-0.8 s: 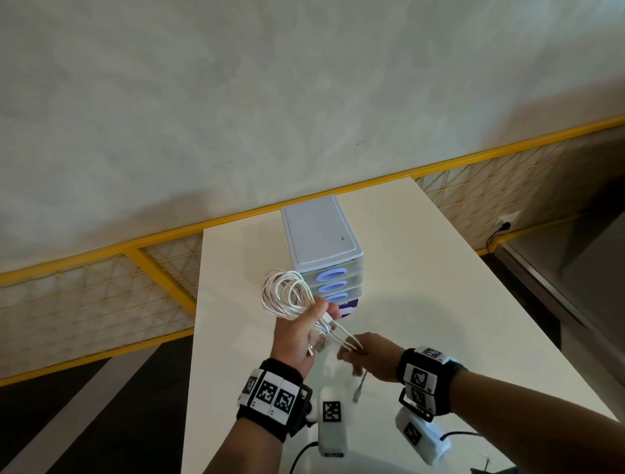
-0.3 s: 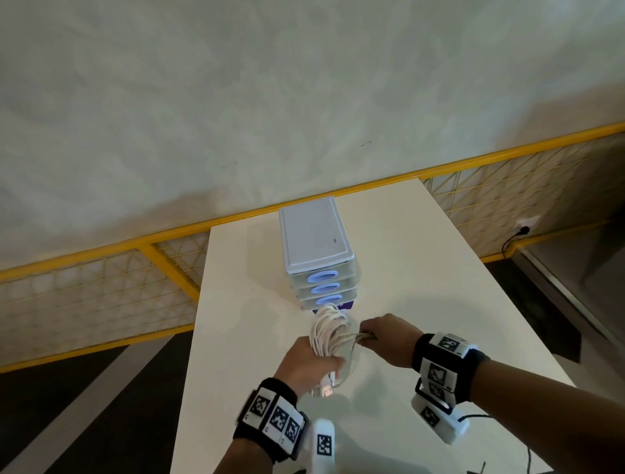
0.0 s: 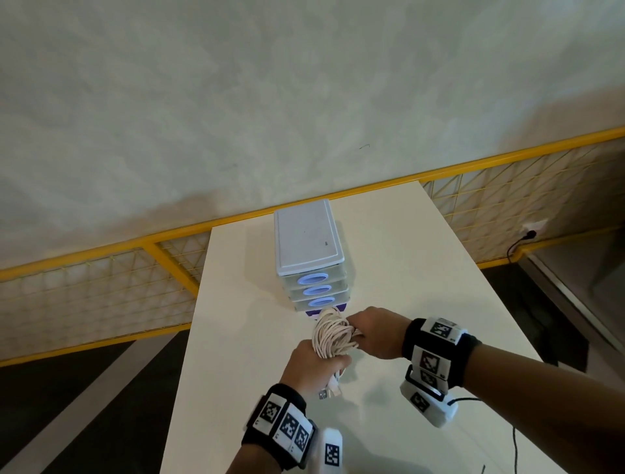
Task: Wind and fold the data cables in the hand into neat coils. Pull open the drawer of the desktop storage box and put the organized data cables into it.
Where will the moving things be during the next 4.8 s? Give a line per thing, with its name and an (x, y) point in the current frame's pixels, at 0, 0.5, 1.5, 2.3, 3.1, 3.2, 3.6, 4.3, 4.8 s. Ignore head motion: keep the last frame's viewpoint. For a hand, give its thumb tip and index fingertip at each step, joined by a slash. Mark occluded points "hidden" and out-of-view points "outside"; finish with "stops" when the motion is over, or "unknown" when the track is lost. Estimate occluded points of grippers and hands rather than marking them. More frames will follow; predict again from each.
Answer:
bundle of white data cables: (333, 338) (325, 337) (263, 296) (285, 284) (295, 319) (301, 321) (305, 333) (310, 343) (308, 326)
clear plastic drawer with blue handle: (321, 301) (321, 301) (317, 301) (321, 327) (315, 335) stops
left hand: (346, 359)/(341, 361) (351, 358)/(348, 347) (270, 312)/(272, 305) (281, 291)/(290, 263) (309, 343)/(305, 348) (312, 345)/(314, 340) (321, 355)/(311, 353) (292, 353)/(291, 348) (302, 341)/(316, 317)
right hand: (349, 335)/(350, 337) (354, 328)/(344, 277) (328, 298)/(316, 306) (334, 343)/(320, 352) (280, 339)/(302, 310) (275, 331)/(306, 284) (290, 326)/(304, 321) (304, 365)/(311, 323) (314, 343)/(318, 339)

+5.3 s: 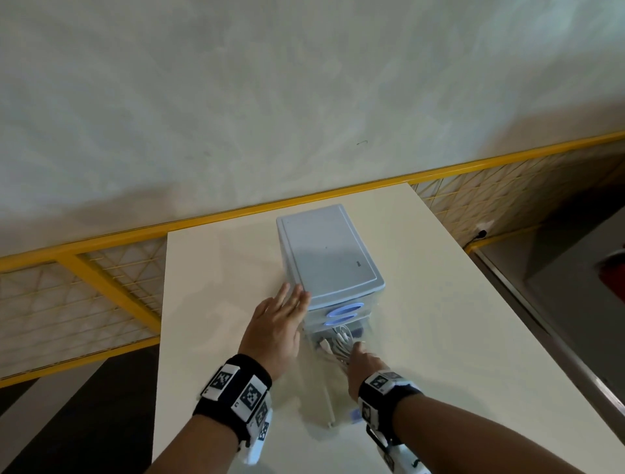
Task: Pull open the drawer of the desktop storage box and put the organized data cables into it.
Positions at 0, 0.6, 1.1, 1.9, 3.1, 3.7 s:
bundle of white data cables: (339, 347) (328, 340) (329, 346) (335, 353) (347, 352) (347, 352)
clear plastic drawer with blue handle: (339, 375) (339, 375) (339, 375) (339, 375) (339, 375) (353, 374)
left hand: (292, 330)/(306, 305) (289, 330)/(307, 303) (289, 336)/(307, 299) (289, 334)/(305, 293) (291, 332)/(306, 294) (316, 316)/(334, 283)
right hand: (354, 366)/(363, 344) (339, 358)/(360, 330) (322, 379)/(356, 326) (346, 365)/(347, 327) (359, 392)/(361, 386) (387, 418)/(388, 414)

